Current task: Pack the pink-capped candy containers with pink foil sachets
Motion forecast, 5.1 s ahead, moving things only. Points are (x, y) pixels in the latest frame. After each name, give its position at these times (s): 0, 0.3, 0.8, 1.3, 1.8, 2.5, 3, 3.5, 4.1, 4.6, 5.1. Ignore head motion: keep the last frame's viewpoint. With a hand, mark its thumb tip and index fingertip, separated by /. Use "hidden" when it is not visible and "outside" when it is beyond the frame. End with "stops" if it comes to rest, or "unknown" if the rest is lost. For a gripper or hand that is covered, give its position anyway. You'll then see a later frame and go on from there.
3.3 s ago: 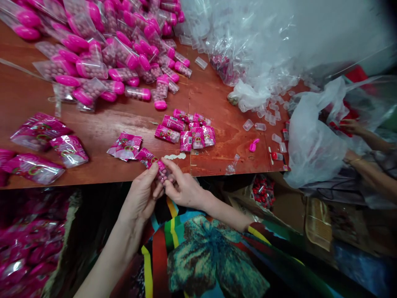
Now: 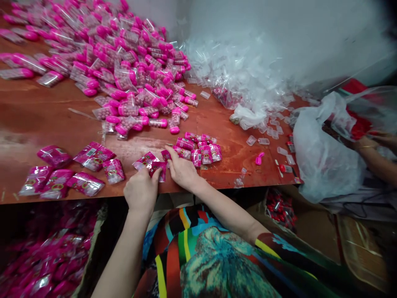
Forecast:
pink-capped candy container: (175, 122) (175, 122) (175, 122) (174, 122) (168, 126) (175, 176) (175, 179) (180, 182) (177, 179) (170, 179) (57, 170)
pink foil sachet: (158, 170) (166, 158) (162, 165) (157, 171) (157, 171) (158, 170) (160, 168) (167, 171) (173, 175) (166, 177) (57, 170)
left hand: (160, 169)/(152, 178) (166, 164)/(163, 167) (169, 163)/(166, 173) (152, 164)/(147, 172) (149, 171)/(147, 177) (153, 170)/(155, 178) (163, 168)/(166, 183) (180, 178)/(181, 188) (184, 181)/(183, 191) (176, 181)/(174, 188) (124, 170)/(121, 165)
right hand: (169, 162)/(165, 149) (170, 162)/(166, 147) (170, 163)/(163, 155) (178, 130)/(168, 125) (168, 126)/(168, 126) (174, 179)/(176, 182) (175, 184)/(177, 185) (182, 178)/(175, 171) (183, 187)/(178, 174) (173, 192)/(171, 179) (161, 180)/(160, 171)

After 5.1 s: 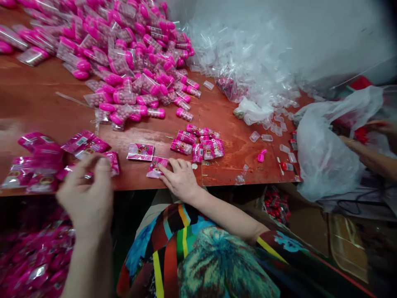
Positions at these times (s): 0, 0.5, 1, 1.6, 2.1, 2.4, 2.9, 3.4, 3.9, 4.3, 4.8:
pink-capped candy container: (45, 161) (34, 165) stops
pink foil sachet: (45, 161) (34, 165) stops
pink-capped candy container: (184, 114) (184, 114) (184, 114) (183, 113) (174, 162) (173, 175) (176, 178) (173, 178) (170, 174) (167, 176) hidden
pink foil sachet: (158, 167) (161, 169) (166, 162) (156, 165) (153, 169) (154, 167) (159, 167) (161, 168) (162, 169) (162, 173) hidden
left hand: (120, 163)/(116, 157) (162, 173)/(160, 174) (177, 163)/(170, 176) (161, 162)/(152, 176) (153, 164)/(148, 176) (158, 165)/(155, 178) (174, 172)/(173, 180) (175, 174)/(172, 188) (173, 175)/(174, 191) (171, 174)/(162, 165) unknown
right hand: (160, 175)/(159, 165) (170, 176)/(162, 173) (174, 160)/(168, 159) (183, 114)/(187, 112) (171, 168)/(169, 166) (171, 182)/(169, 180) (172, 189)/(172, 164) (168, 186)/(168, 165) (173, 186)/(170, 170) (173, 188)/(174, 177) (164, 180)/(161, 171)

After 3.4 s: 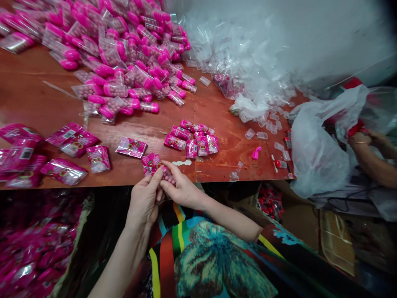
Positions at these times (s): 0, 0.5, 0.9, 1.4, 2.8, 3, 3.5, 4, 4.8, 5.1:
pink-capped candy container: (166, 174) (163, 170) (160, 172) hidden (82, 155) stops
pink foil sachet: (153, 164) (155, 164) (155, 168) hidden (82, 155) stops
pink-capped candy container: hidden hidden hidden hidden hidden hidden hidden hidden (158, 159) (164, 165)
pink foil sachet: hidden hidden (149, 159) (149, 165) (164, 155) (161, 148) (147, 140) (106, 135) (129, 161) (140, 162)
left hand: (166, 169)/(164, 184) (165, 171)/(166, 187) (163, 169)/(154, 161) unknown
right hand: (160, 182)/(160, 161) (165, 182)/(162, 166) (164, 183)/(166, 173) (155, 176)/(153, 166) (172, 157)/(169, 147) (163, 154)/(168, 139) (152, 138)/(154, 144) (110, 123)/(115, 130) (150, 162)/(148, 158) (157, 173)/(156, 160)

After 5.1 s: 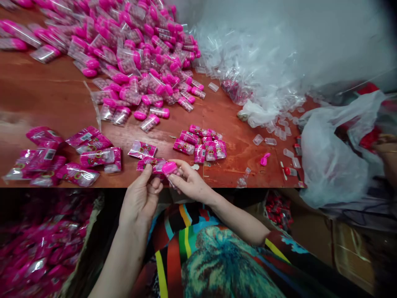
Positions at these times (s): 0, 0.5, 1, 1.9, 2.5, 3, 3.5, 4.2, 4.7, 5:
pink-capped candy container: (172, 169) (179, 170) (179, 171) (175, 173) (173, 172) (163, 170) (49, 124) stops
pink foil sachet: (151, 166) (153, 169) (156, 168) (160, 162) (167, 167) (160, 168) (49, 124) stops
left hand: (153, 164)/(150, 171) (157, 165)/(153, 174) (164, 164)/(162, 171) (176, 167)/(175, 179) (181, 174)/(178, 185) (168, 169)/(159, 164) unknown
right hand: (167, 177)/(166, 164) (185, 168)/(173, 164) (177, 179)/(180, 162) (177, 184)/(176, 165) (178, 179)/(173, 164) (174, 178)/(172, 164) (165, 165)/(167, 165) (179, 163)/(175, 150) (170, 161)/(170, 158) (167, 163)/(170, 153)

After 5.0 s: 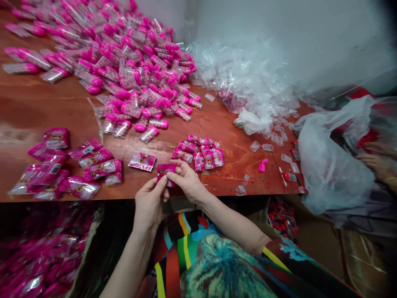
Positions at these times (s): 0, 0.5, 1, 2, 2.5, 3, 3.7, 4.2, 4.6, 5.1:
pink-capped candy container: (149, 134) (149, 134) (149, 134) (148, 137) (168, 143) (172, 181) (176, 186) (172, 185) (157, 180) (70, 169)
pink foil sachet: (166, 174) (164, 172) (152, 177) (135, 167) (143, 173) (156, 173) (164, 173) (167, 180) (154, 178) (70, 169)
pink foil sachet: hidden hidden hidden (177, 172) (177, 172) (177, 172) (177, 172) (177, 172) (177, 172) (170, 188)
left hand: (169, 176)/(168, 181) (166, 175)/(164, 185) (154, 175)/(154, 185) (135, 166)/(133, 172) (141, 171)/(137, 179) (159, 175)/(159, 186) (177, 182)/(176, 194) (176, 183)/(173, 191) (158, 181)/(155, 191) (167, 193)/(168, 205)
right hand: (166, 173)/(169, 162) (163, 170)/(158, 171) (150, 172)/(146, 173) (133, 135)/(142, 135) (159, 150)/(157, 134) (166, 189)/(169, 171) (178, 188)/(173, 174) (176, 196)/(172, 177) (177, 191)/(172, 172) (171, 198)/(170, 184)

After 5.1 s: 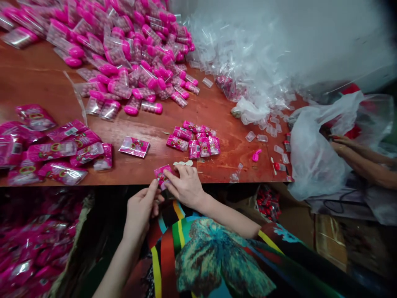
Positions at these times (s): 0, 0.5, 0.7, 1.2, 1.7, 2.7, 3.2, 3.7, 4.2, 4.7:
pink-capped candy container: (152, 107) (152, 107) (152, 107) (152, 107) (148, 127) (169, 169) (173, 170) (174, 166) (175, 174) (172, 174)
pink foil sachet: (163, 175) (153, 166) (154, 164) (131, 158) (140, 164) (148, 171) (154, 173) (159, 175) (157, 170) (159, 168)
left hand: (160, 179)/(161, 191) (161, 170)/(160, 180) (162, 165)/(158, 174) (134, 160)/(135, 171) (144, 165)/(144, 176) (155, 177)/(154, 189) unknown
right hand: (165, 184)/(163, 171) (160, 167)/(157, 156) (159, 162)/(152, 154) (160, 154)/(162, 147) (149, 120)/(142, 113) (152, 181)/(153, 174) (158, 179)/(161, 171) (161, 171)/(161, 165) (169, 182)/(171, 169) (170, 177)/(171, 167)

